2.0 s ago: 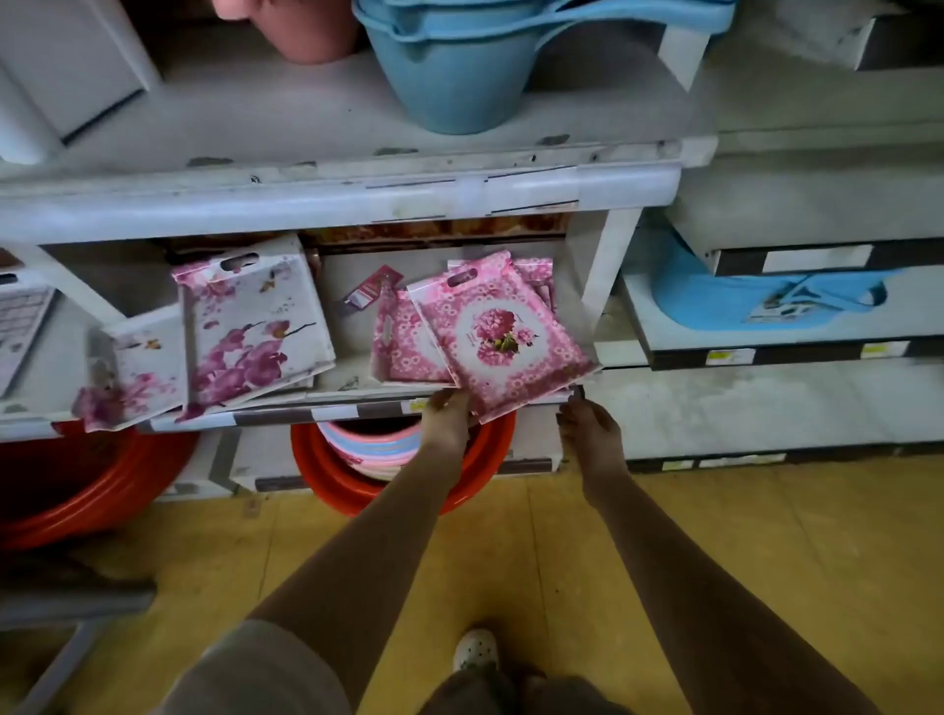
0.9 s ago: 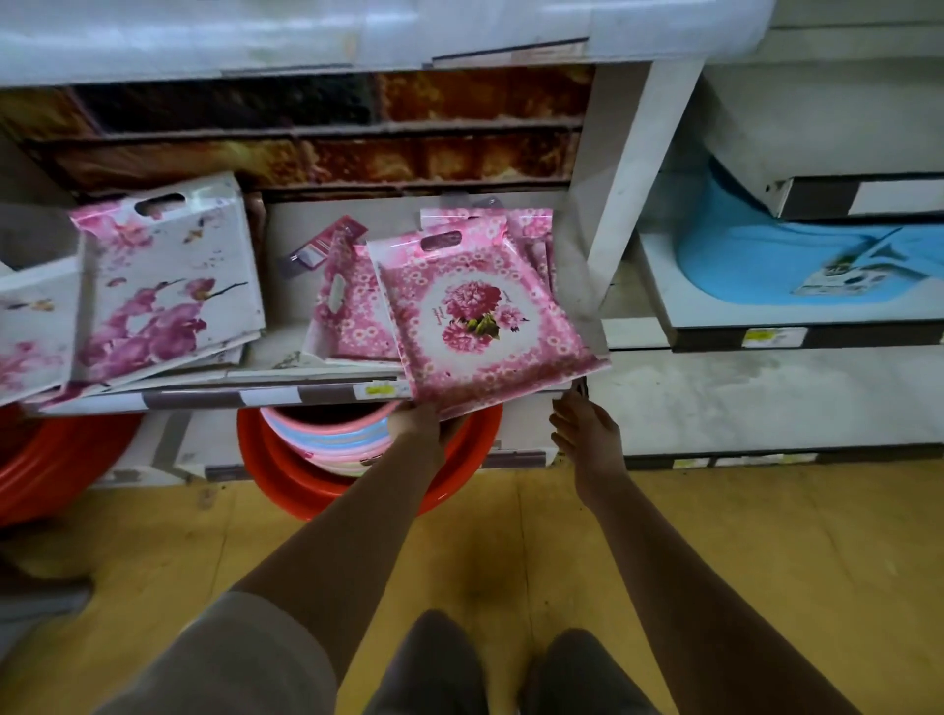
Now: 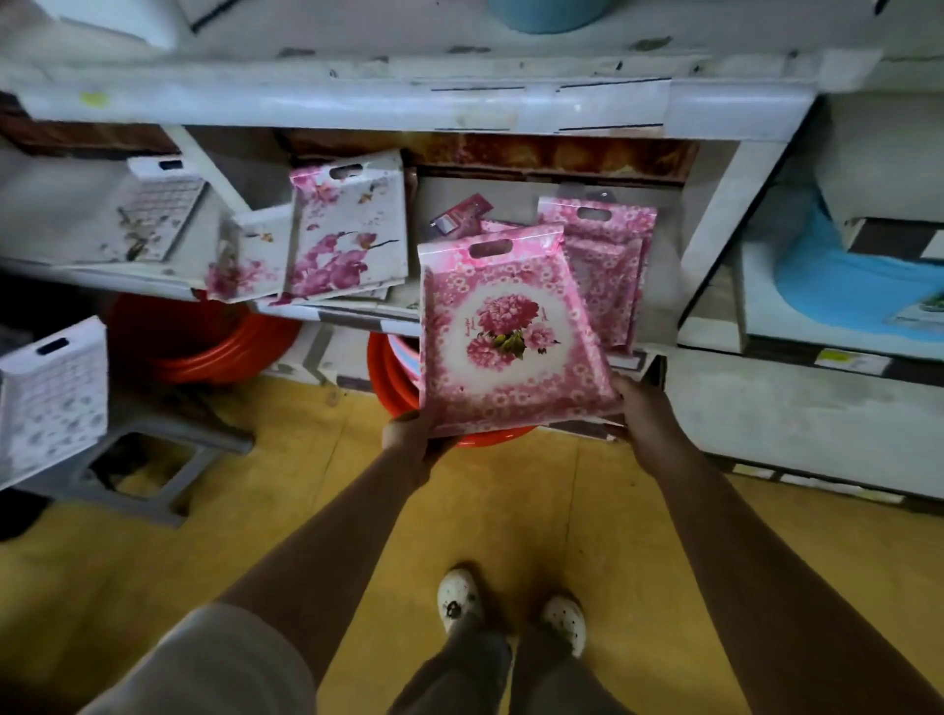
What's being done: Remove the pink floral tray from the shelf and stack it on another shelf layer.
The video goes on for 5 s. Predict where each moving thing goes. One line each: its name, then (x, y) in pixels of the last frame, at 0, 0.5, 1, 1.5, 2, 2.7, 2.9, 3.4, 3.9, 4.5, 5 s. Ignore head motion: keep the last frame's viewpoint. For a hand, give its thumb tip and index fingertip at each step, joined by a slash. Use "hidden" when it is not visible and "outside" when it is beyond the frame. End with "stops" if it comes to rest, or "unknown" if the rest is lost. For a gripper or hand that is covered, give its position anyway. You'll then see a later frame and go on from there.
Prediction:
pink floral tray: (509, 332) (448, 340) (230, 363) (21, 362) outside outside outside outside outside outside outside
left hand: (444, 407)/(442, 411) (358, 427)/(358, 430) (77, 503)/(79, 506) outside outside outside outside outside outside outside outside
right hand: (604, 371)/(588, 386) (526, 410)/(528, 423) (287, 459)/(300, 476) (94, 432)/(118, 428) (2, 333)/(25, 329) outside outside outside outside outside outside

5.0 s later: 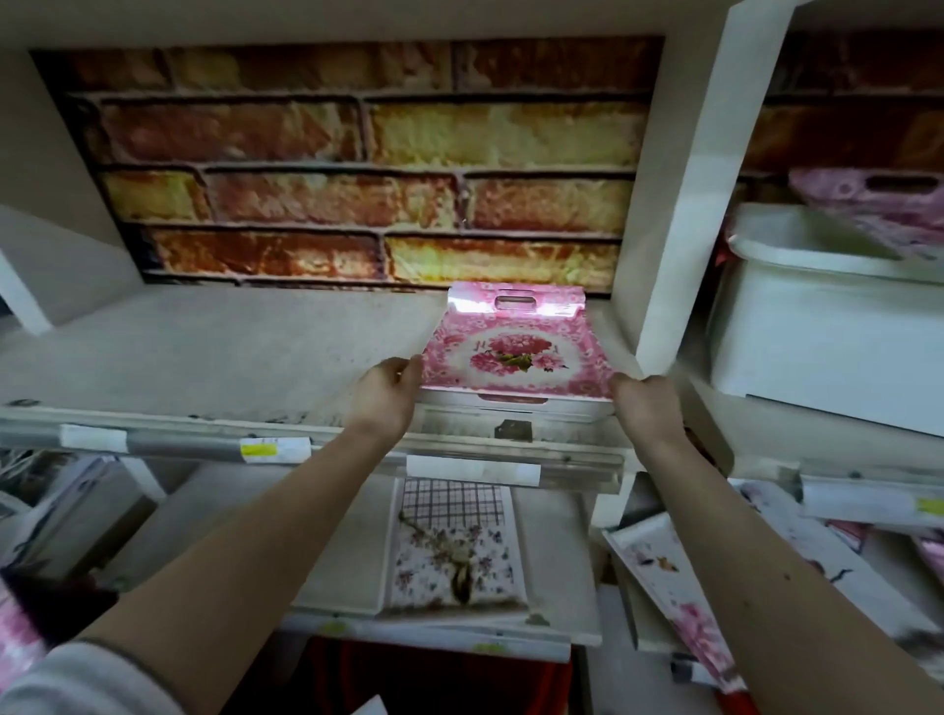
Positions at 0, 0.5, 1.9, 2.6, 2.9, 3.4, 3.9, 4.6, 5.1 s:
left hand: (413, 351)/(418, 381) (411, 359)/(412, 382) (674, 435)/(664, 444) outside outside outside outside outside outside
right hand: (615, 382)/(619, 398) (604, 363)/(610, 396) (813, 488)/(812, 480) outside outside outside outside outside outside

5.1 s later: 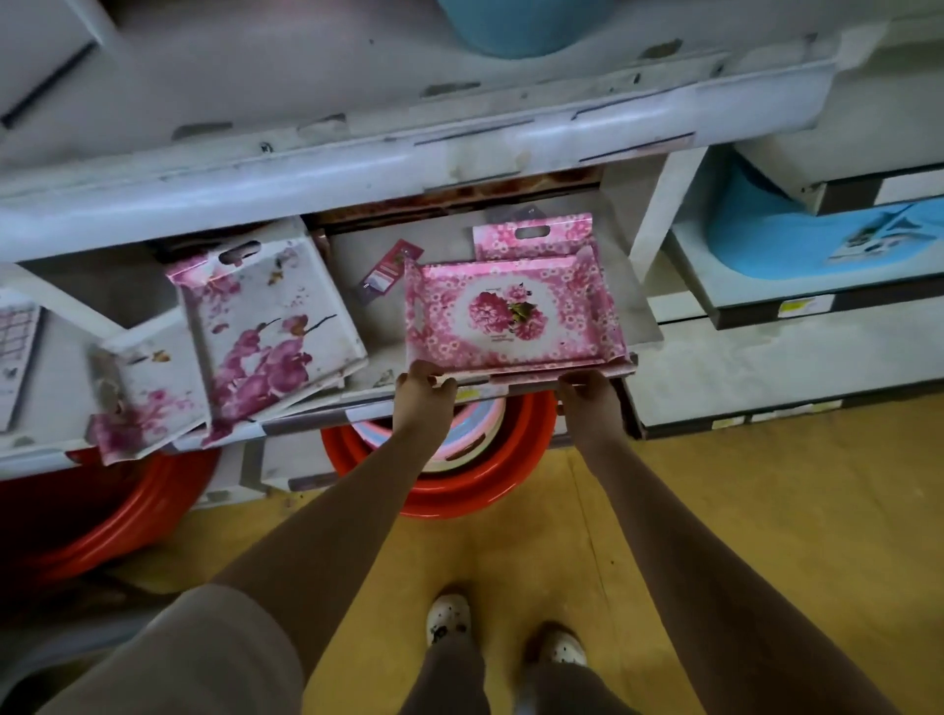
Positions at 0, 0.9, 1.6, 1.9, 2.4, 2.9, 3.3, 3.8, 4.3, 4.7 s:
pink floral tray: (509, 315) (526, 319) (574, 337) (580, 360) (573, 377) (520, 359) (371, 447) (65, 612) outside outside
left hand: (447, 380)/(440, 370) (438, 383)/(427, 375) (602, 428)/(611, 434) (562, 423)/(564, 426) (558, 441)/(561, 441) (460, 492)/(455, 485) outside outside outside outside
right hand: (559, 379)/(557, 377) (495, 398)/(487, 401) (604, 413)/(595, 429) (642, 442)/(631, 443) (683, 460)/(669, 462) (673, 479)/(668, 485) (553, 636)/(550, 674) outside outside outside

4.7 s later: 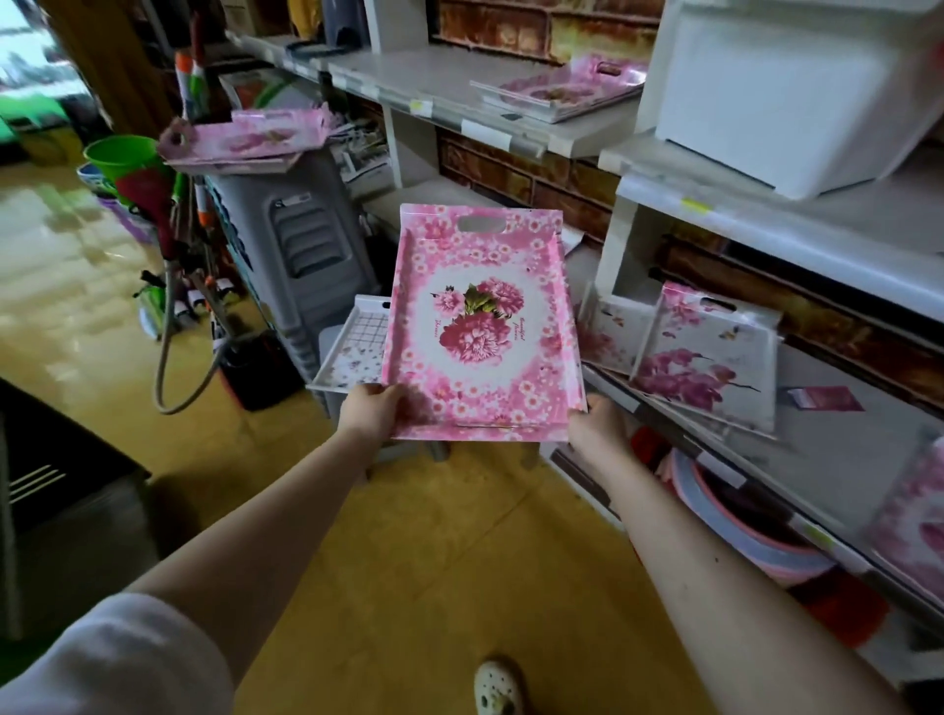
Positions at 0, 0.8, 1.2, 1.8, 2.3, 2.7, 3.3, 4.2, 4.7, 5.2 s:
pink floral tray: (479, 321) (428, 233) (369, 194) (402, 132) (444, 78) (455, 44) (464, 26) (470, 22) (492, 26) (499, 31)
left hand: (401, 386)/(404, 399) (362, 302)/(372, 316) (321, 259)/(324, 272) (359, 202)/(357, 207) (397, 143)/(394, 151) (427, 107)/(428, 116) (462, 62)/(463, 81) (480, 58)/(467, 69) (499, 73)/(483, 77) (499, 78)/(496, 84)
right hand: (572, 411)/(561, 403) (504, 302)/(500, 310) (444, 268)/(449, 277) (475, 219)/(473, 226) (507, 155)/(517, 156) (513, 121)/(514, 125) (527, 68)/(512, 83) (514, 75)/(524, 79) (532, 84)/(540, 91) (533, 91)/(545, 98)

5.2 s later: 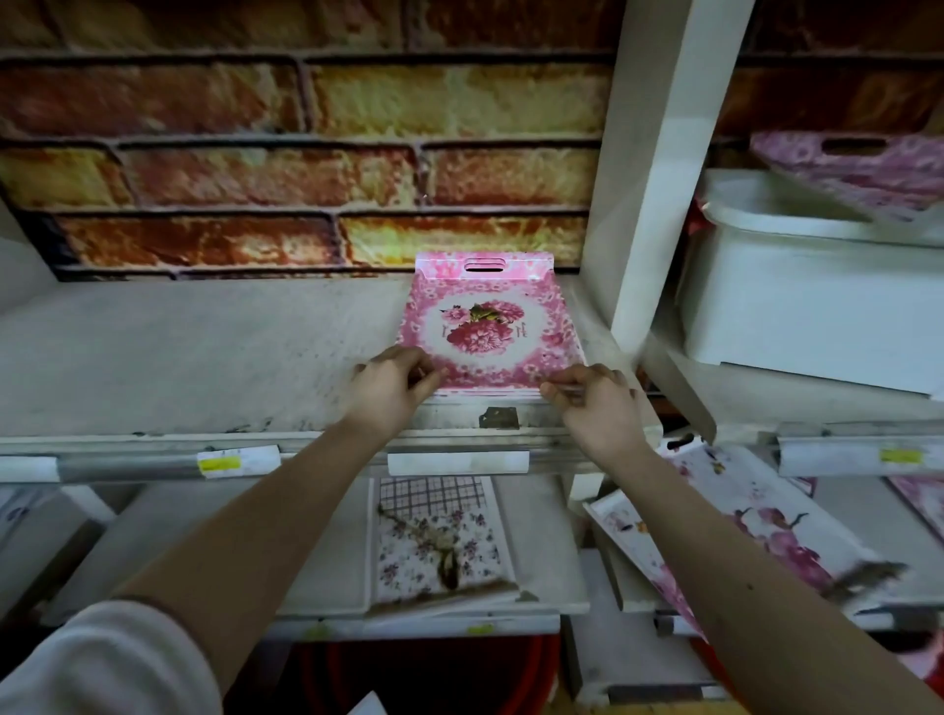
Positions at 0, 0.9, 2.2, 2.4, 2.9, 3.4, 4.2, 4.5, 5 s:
left hand: (441, 369)/(427, 375) (815, 473)/(806, 468) outside outside outside outside outside outside outside
right hand: (545, 379)/(550, 375) outside/(929, 487) outside outside outside outside outside outside outside

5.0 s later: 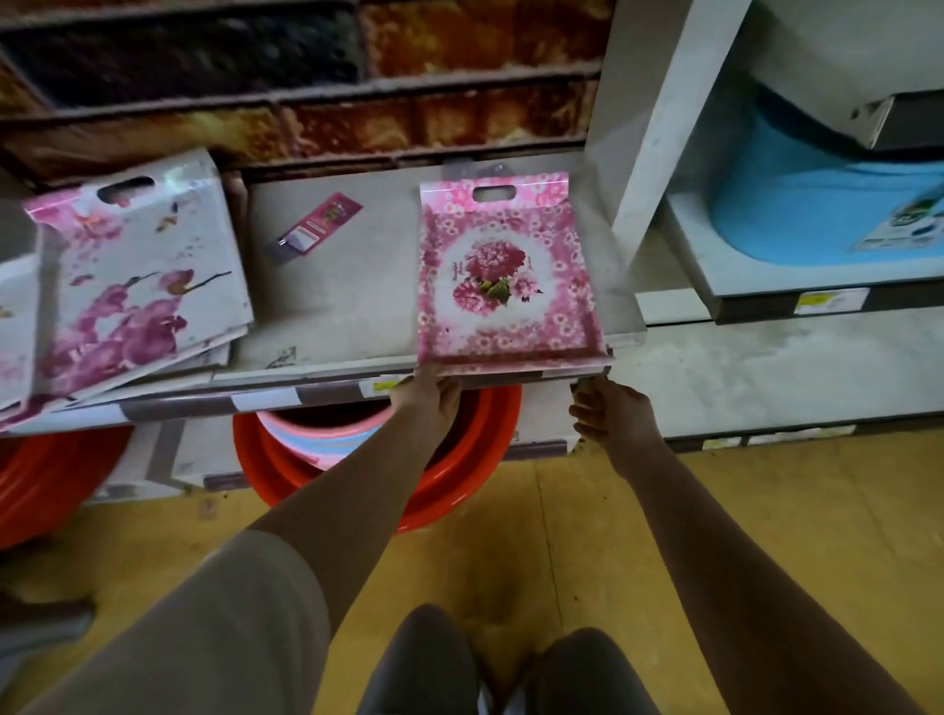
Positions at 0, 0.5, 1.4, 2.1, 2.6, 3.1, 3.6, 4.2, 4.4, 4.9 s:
pink floral tray: (499, 276) (480, 325) (370, 363) (68, 461) outside outside outside outside outside outside
left hand: (448, 364)/(447, 369) (410, 397)/(417, 397) (249, 564)/(236, 556) outside unknown
right hand: (590, 381)/(581, 386) (592, 381)/(583, 399) (539, 433)/(549, 465) (236, 533)/(263, 536) outside outside outside outside outside unknown

